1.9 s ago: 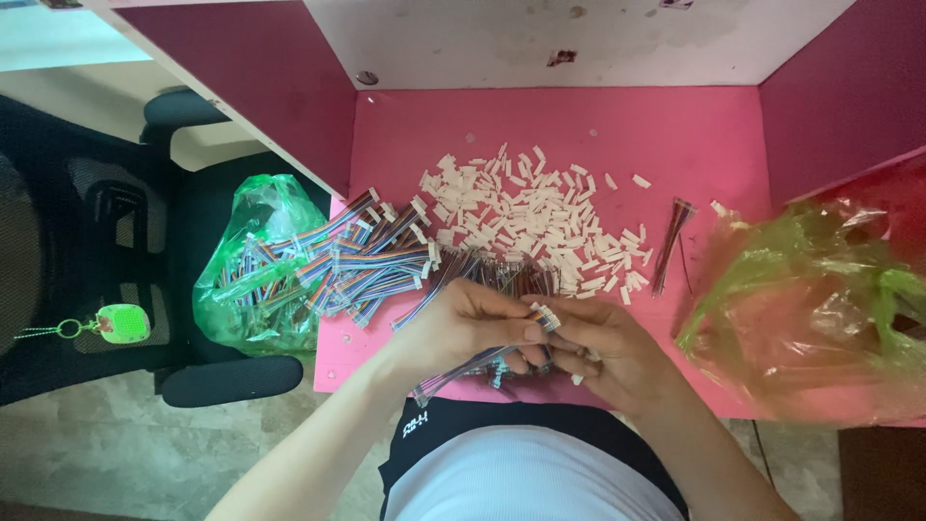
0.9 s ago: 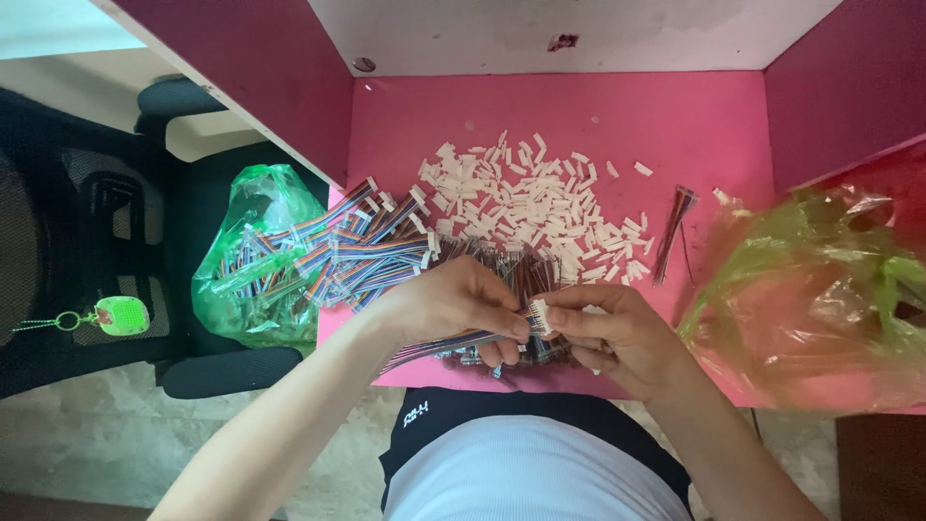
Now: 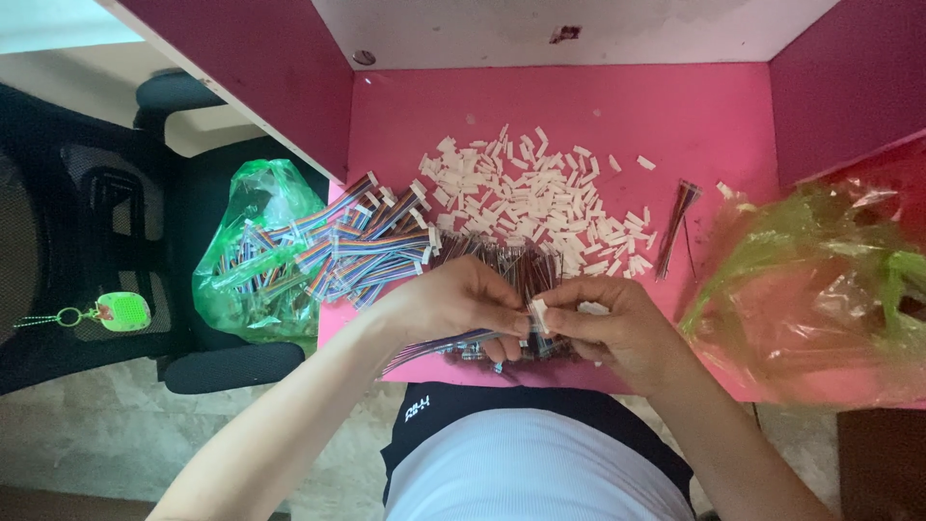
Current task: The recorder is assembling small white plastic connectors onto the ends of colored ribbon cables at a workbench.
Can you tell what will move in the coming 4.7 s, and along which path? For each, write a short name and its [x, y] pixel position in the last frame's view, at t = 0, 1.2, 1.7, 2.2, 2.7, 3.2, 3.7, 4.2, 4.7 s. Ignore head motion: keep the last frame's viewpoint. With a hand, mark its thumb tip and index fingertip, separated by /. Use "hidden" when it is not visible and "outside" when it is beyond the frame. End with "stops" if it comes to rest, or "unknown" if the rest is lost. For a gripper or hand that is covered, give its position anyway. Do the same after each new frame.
multicolored ribbon cable: [459, 342] [473, 314] [380, 248] hidden hidden hidden hidden hidden hidden
multicolored ribbon cable: hidden hidden hidden hidden [511, 305] [533, 285] [505, 261] [540, 297] [505, 260]
handful of white plastic connectors: [593, 310] [587, 304] [598, 335] [617, 328] [581, 354] [594, 347] [577, 333] [601, 372] [564, 312]
left hand: [525, 327]/[519, 341] [522, 316]/[509, 326] [420, 240]/[418, 233] [518, 356]/[523, 334] [466, 273]/[480, 289] [441, 247]/[503, 268] [533, 315]/[547, 305] [454, 265]/[483, 286] [507, 308]/[516, 301]
right hand: [551, 316]/[541, 307] [551, 305]/[542, 298] [584, 269]/[576, 279] [585, 279]/[570, 293] [557, 328]/[547, 350] [568, 319]/[554, 340] [541, 336]/[541, 350] [571, 323]/[583, 335] [530, 315]/[528, 326]

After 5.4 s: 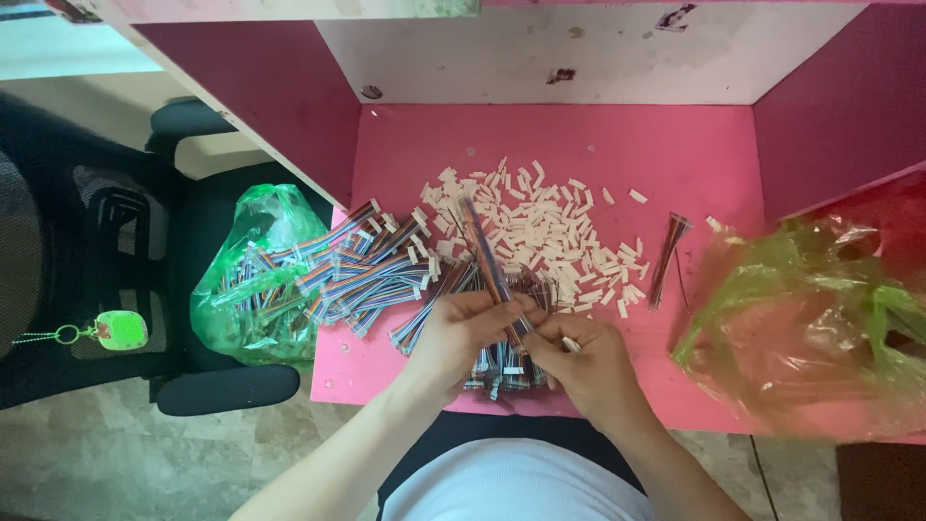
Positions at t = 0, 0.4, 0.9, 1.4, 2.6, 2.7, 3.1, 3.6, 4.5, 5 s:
multicolored ribbon cable: [491, 269] [507, 262] [494, 327] [503, 357] [484, 353] [483, 356] [493, 373] [486, 369] [465, 360] [461, 352]
handful of white plastic connectors: [570, 344] [574, 346] hidden hidden [578, 327] [575, 327] [567, 322] [567, 322] [579, 353] [588, 349]
left hand: [514, 306]/[526, 307] [511, 300]/[525, 299] [495, 251]/[510, 249] [543, 315]/[548, 323] [523, 305]/[532, 314] [522, 306]/[533, 314] [534, 339]/[547, 345] [529, 337]/[541, 342] [521, 339]/[527, 349] [525, 337]/[524, 349]
right hand: [529, 341]/[533, 356] [532, 343]/[534, 355] [558, 330]/[542, 340] [570, 280]/[575, 326] [599, 287]/[546, 281] [579, 301]/[543, 284] [579, 303]/[545, 284] [563, 294]/[545, 286] [555, 327]/[536, 328] [562, 321]/[535, 318]

